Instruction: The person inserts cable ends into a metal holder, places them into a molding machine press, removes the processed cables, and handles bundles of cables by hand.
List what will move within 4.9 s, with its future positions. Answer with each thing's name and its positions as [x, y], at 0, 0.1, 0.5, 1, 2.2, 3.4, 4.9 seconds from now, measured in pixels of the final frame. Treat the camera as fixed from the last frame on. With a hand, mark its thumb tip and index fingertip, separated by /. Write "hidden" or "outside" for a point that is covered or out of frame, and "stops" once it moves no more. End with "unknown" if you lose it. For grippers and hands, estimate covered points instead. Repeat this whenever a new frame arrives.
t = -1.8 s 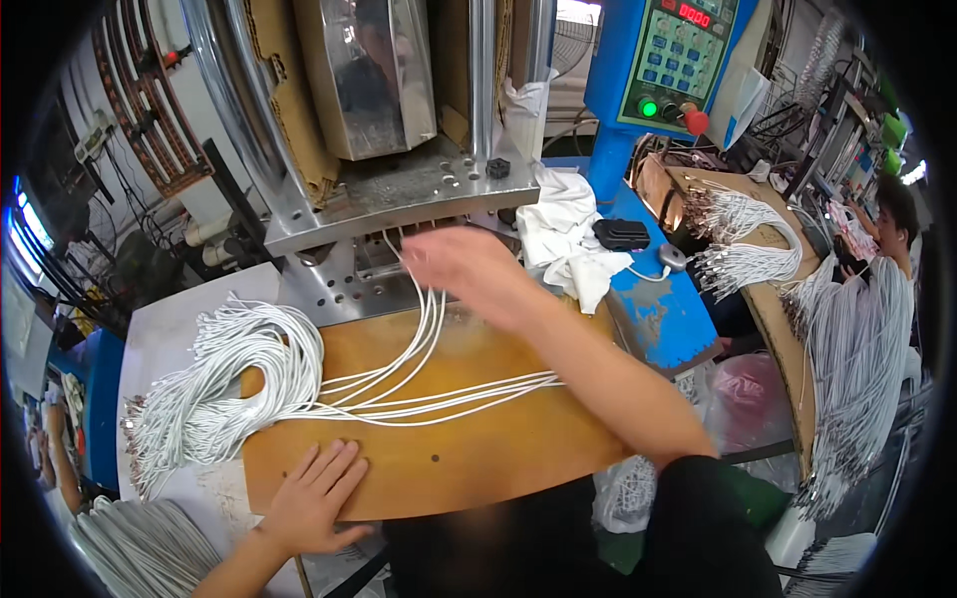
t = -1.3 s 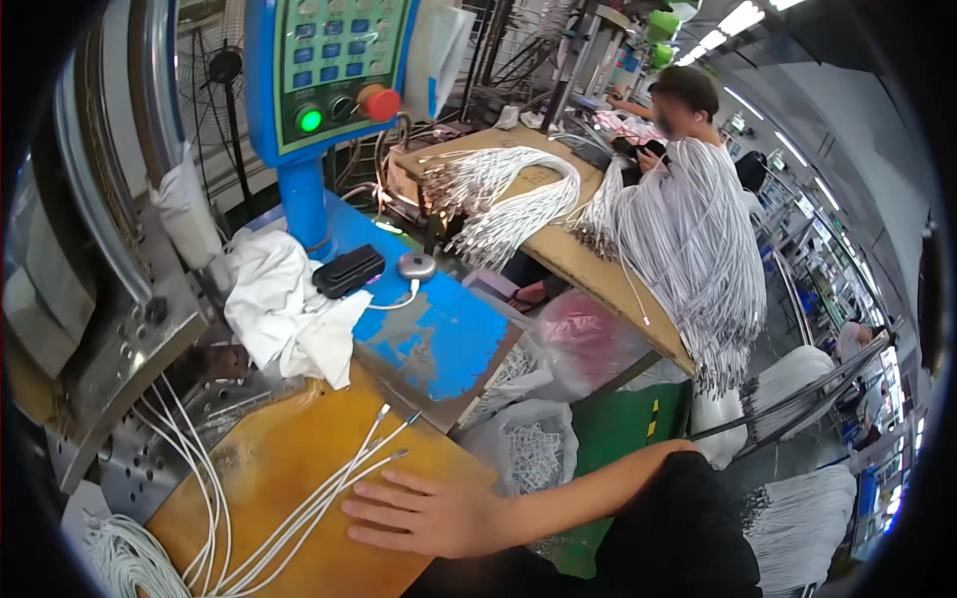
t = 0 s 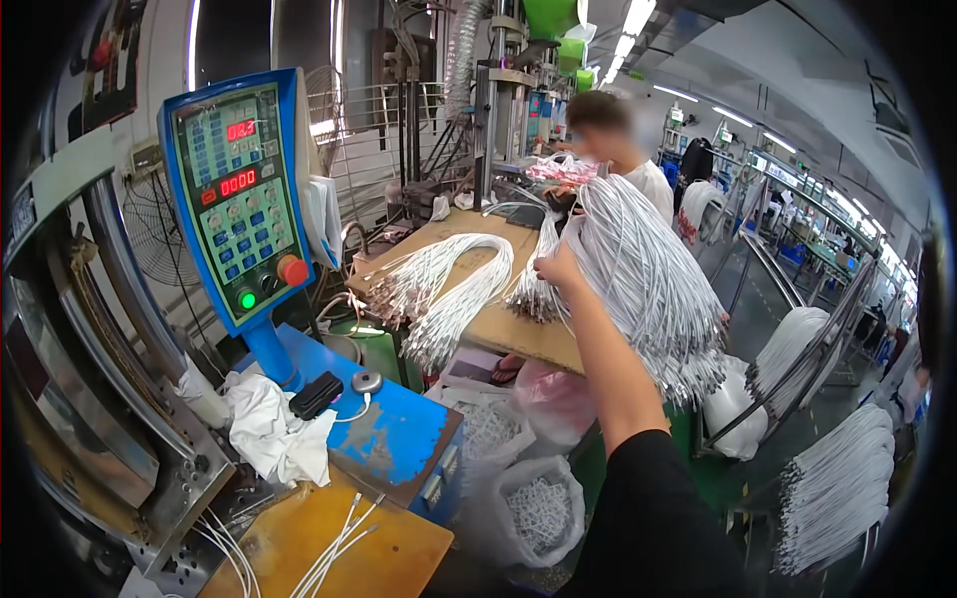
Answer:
set of four white cables: [326, 561] [326, 561] [326, 561] [326, 561] [326, 561] [326, 590] outside
left hand: outside outside outside/[298, 589] [313, 594]/[305, 593] [316, 593]/[306, 595] outside [292, 546]/[297, 544]
right hand: [536, 261]/[555, 238] [532, 264]/[544, 248] [325, 487]/[326, 483] [275, 574]/[281, 570] [277, 575]/[285, 568] [332, 544]/[331, 535] [290, 516]/[293, 525]

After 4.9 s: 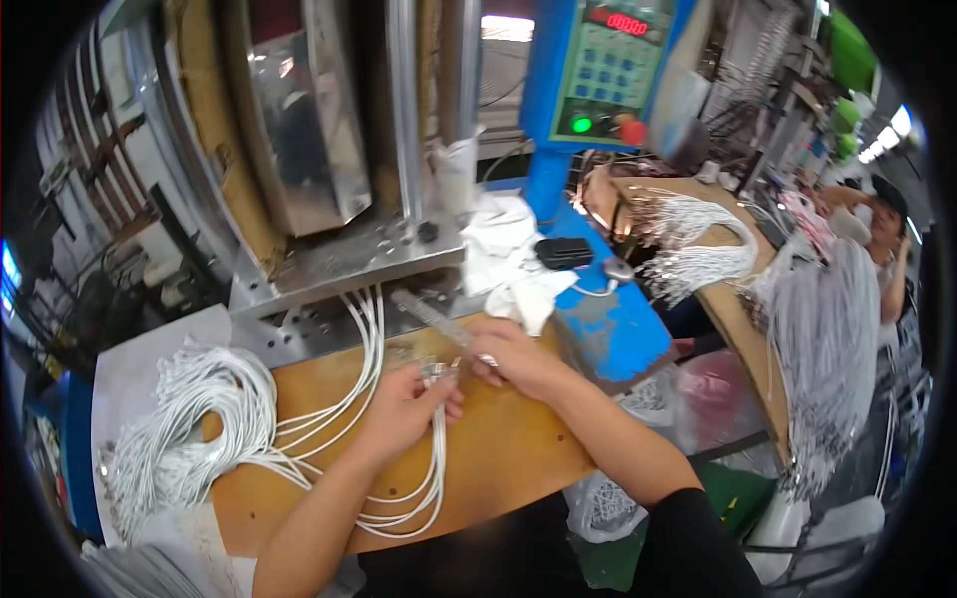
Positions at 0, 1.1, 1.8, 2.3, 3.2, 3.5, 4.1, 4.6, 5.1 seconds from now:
metal holder bar: [444, 324] [406, 346] [410, 357] [400, 351] [412, 363] [418, 365] [433, 353] [436, 358] [458, 384]
set of four white cables: [359, 392] [359, 392] [359, 392] [359, 392] [359, 392] [359, 392] [359, 392] [359, 392] [339, 389]
set of four white cables: [434, 478] [422, 471] [426, 474] [422, 477] [430, 486] [432, 487] [424, 480] [428, 475] [430, 498]
left hand: [446, 376]/[449, 377] [426, 391]/[430, 392] [421, 380]/[422, 390] [415, 372]/[422, 385] [412, 377]/[417, 396] [413, 375]/[419, 395] [410, 361]/[423, 389] [419, 366]/[425, 382] [363, 309]/[375, 307]
right hand: [467, 345]/[460, 356] [430, 374]/[419, 369] [436, 368]/[425, 371] [432, 366]/[428, 380] [436, 385]/[438, 373] [438, 389]/[440, 376] [462, 368]/[461, 362] [465, 376]/[466, 360] [396, 255]/[400, 245]

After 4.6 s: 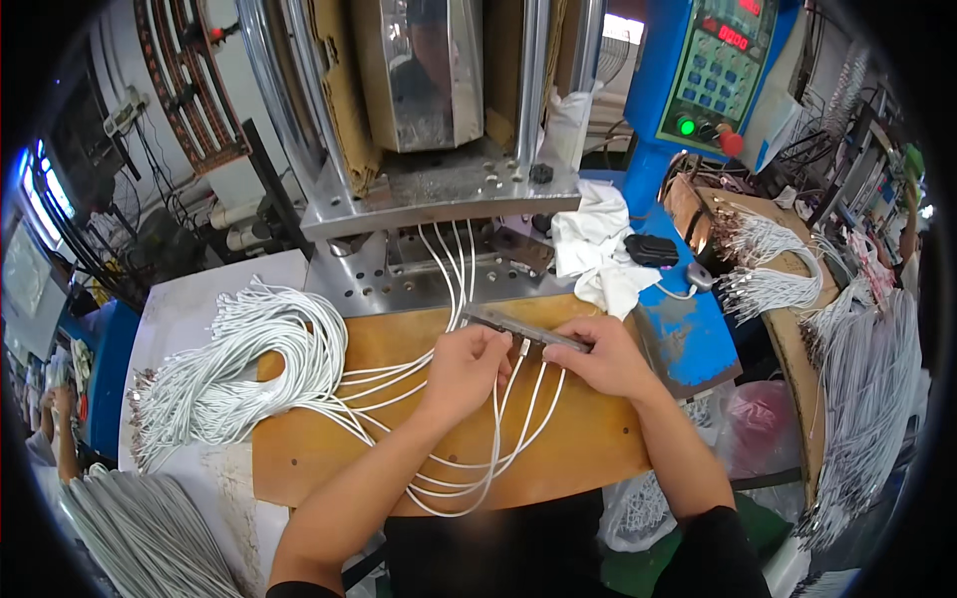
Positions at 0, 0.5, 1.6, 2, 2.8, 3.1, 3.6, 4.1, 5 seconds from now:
metal holder bar: [528, 330] [545, 360] [545, 360] [541, 353] [498, 281] [512, 306] [523, 334] [488, 246] hidden
metal holder bar: hidden hidden [483, 298] [521, 282] stops
set of four white cables: [411, 366] [440, 347] [292, 341] hidden hidden hidden hidden hidden hidden
set of four white cables: [501, 446] [498, 469] [498, 469] [501, 464] [491, 416] [493, 442] [498, 452] [486, 395] [449, 353]
left hand: [506, 337]/[508, 354] [457, 273]/[467, 273] [271, 325]/[272, 331] [526, 431]/[524, 386] [484, 308]/[489, 315] [497, 317]/[504, 340] [504, 334]/[493, 353] [524, 341]/[509, 336] [432, 252]/[439, 228]
right hand: [550, 353]/[552, 339] [495, 226]/[499, 218] [523, 300]/[527, 295] [598, 376]/[602, 363] [556, 294]/[555, 287] [571, 326]/[565, 306] [580, 343]/[576, 333] [535, 238]/[534, 238] [464, 250]/[454, 231]

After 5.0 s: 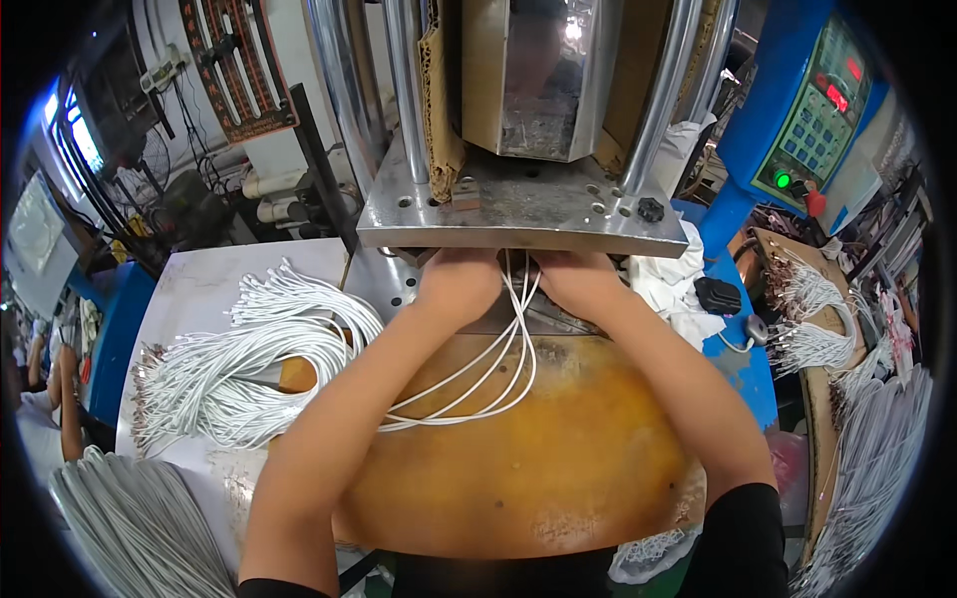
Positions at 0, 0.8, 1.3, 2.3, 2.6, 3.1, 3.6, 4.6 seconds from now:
set of four white cables: [501, 381] [503, 375] [440, 357] stops
looped bundle of white cables: [262, 359] [262, 359] [262, 359] [262, 359] [227, 345] [130, 472] stops
long tied bundle of white cables: [135, 520] [135, 520] [135, 520] [135, 520] [135, 520] [135, 520] [92, 480] hidden
left hand: [492, 264]/[502, 238] [495, 274]/[513, 234] [390, 534]/[392, 477] [432, 466]/[399, 381] [346, 336]/[326, 291] [116, 421]/[83, 393] [66, 461]/[71, 453] unknown
right hand: [530, 268]/[521, 244] [548, 261]/[541, 238] [622, 532]/[617, 487] [599, 539]/[592, 483] [566, 530]/[556, 472] [547, 365]/[555, 306] [533, 342]/[539, 293] [533, 351]/[521, 321]

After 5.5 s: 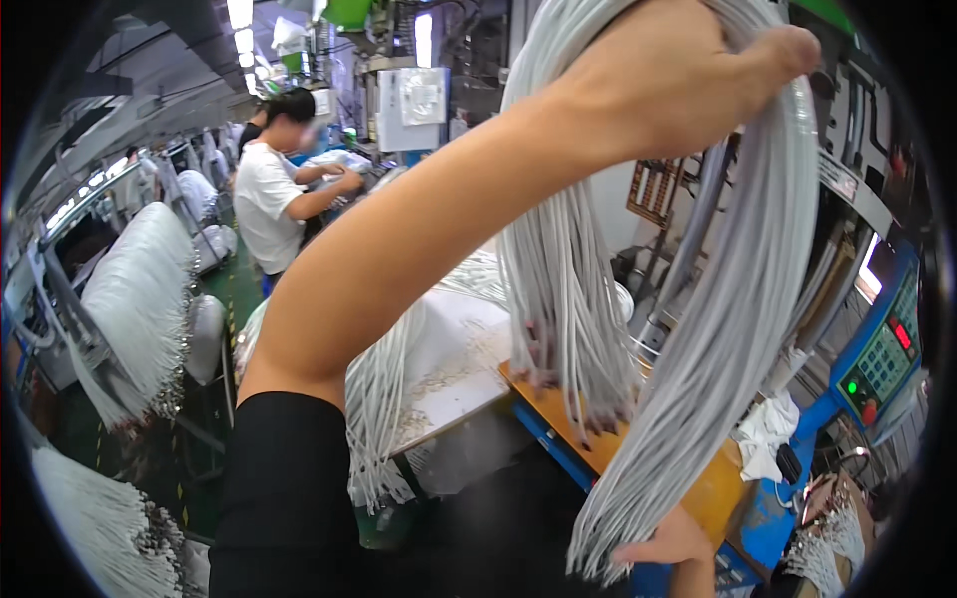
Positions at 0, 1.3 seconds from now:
long tied bundle of white cables: [733, 194] [598, 421]
right hand: [613, 545]/[622, 473] [667, 541]/[718, 475]

